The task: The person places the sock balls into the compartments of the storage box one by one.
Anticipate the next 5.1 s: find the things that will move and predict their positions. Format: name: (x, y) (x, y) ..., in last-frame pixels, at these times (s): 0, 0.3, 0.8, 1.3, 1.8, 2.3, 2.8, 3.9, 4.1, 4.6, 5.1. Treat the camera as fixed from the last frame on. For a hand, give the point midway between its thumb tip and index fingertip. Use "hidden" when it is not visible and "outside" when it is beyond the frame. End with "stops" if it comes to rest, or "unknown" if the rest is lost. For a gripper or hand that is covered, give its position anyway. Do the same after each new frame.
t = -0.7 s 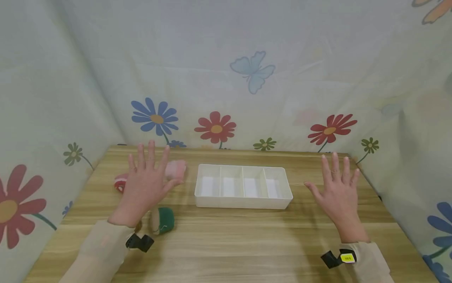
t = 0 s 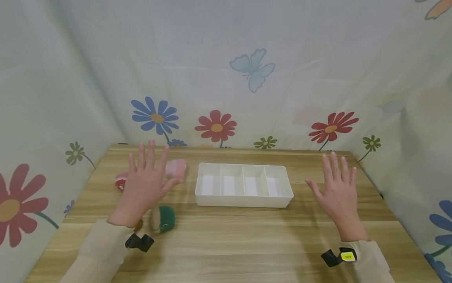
green and beige sock ball: (163, 219) (163, 219) (163, 219) (163, 219) (163, 219) (163, 219) (164, 217) (169, 205) (169, 202) (172, 190) (175, 184)
left hand: (171, 164) (171, 163) (173, 171) (171, 180) (172, 201) (171, 212) (168, 215) (173, 202) (173, 198) (176, 187) (179, 182)
right hand: (309, 169) (308, 168) (300, 171) (292, 179) (286, 184) stops

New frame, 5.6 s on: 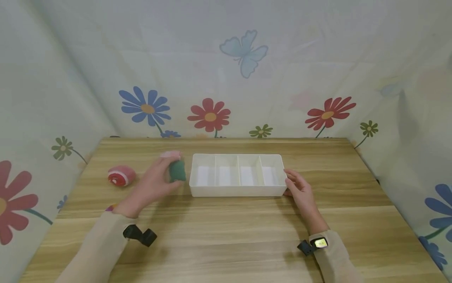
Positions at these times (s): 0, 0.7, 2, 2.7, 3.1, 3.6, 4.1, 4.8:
green and beige sock ball: (174, 171) (183, 166) (202, 163) (205, 167) (203, 173) stops
left hand: (179, 169) (187, 165) (205, 163) (208, 165) (208, 169) (204, 167) (196, 168) (184, 171)

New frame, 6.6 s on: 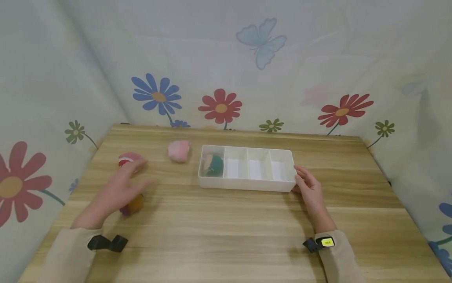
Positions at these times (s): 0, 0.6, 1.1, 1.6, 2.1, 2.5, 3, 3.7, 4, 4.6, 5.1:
yellow and purple sock ball: (132, 205) (132, 205) (132, 205) (130, 200) (131, 200) (131, 197) (135, 192) (144, 183) (148, 181) (156, 176) (163, 172)
left hand: (148, 171) (133, 181) (132, 190) (135, 194) (135, 195) (135, 192) (138, 187) (147, 179) (151, 177) (159, 172) (165, 168)

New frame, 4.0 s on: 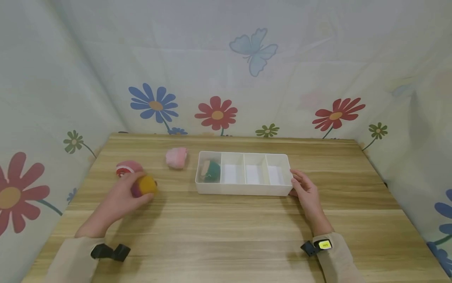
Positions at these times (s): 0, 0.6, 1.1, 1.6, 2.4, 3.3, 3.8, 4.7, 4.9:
yellow and purple sock ball: (144, 186) (152, 180) (159, 176) (165, 173) (176, 165) (192, 161) (200, 160) (215, 156) (218, 156)
left hand: (148, 183) (156, 179) (162, 174) (169, 171) (180, 163) (195, 160) (202, 159) (218, 155) (221, 155)

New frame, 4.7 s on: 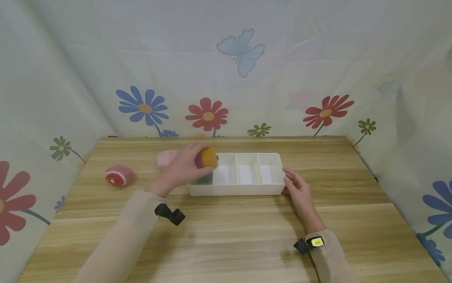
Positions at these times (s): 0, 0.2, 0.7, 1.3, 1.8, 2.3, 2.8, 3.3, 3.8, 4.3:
yellow and purple sock ball: (206, 159) (209, 159) (218, 158) (224, 161) (226, 163) (227, 165) (225, 174) stops
left hand: (209, 157) (212, 157) (221, 157) (226, 161) (227, 163) (227, 164) (226, 165) (218, 162) (208, 158) (197, 156)

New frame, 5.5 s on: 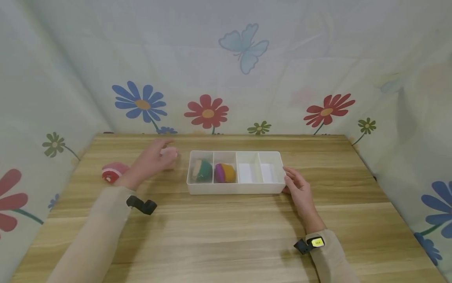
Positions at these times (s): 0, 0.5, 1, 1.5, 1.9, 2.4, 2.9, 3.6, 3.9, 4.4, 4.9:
light pink sock ball: (168, 158) (168, 158) (168, 158) (169, 157) (170, 158) (170, 159) (171, 159) (170, 158) (170, 156) (175, 154) (181, 152)
left hand: (173, 147) (171, 148) (169, 150) (171, 155) (172, 155) (173, 156) (174, 156) (173, 156) (173, 154) (176, 152) (181, 150)

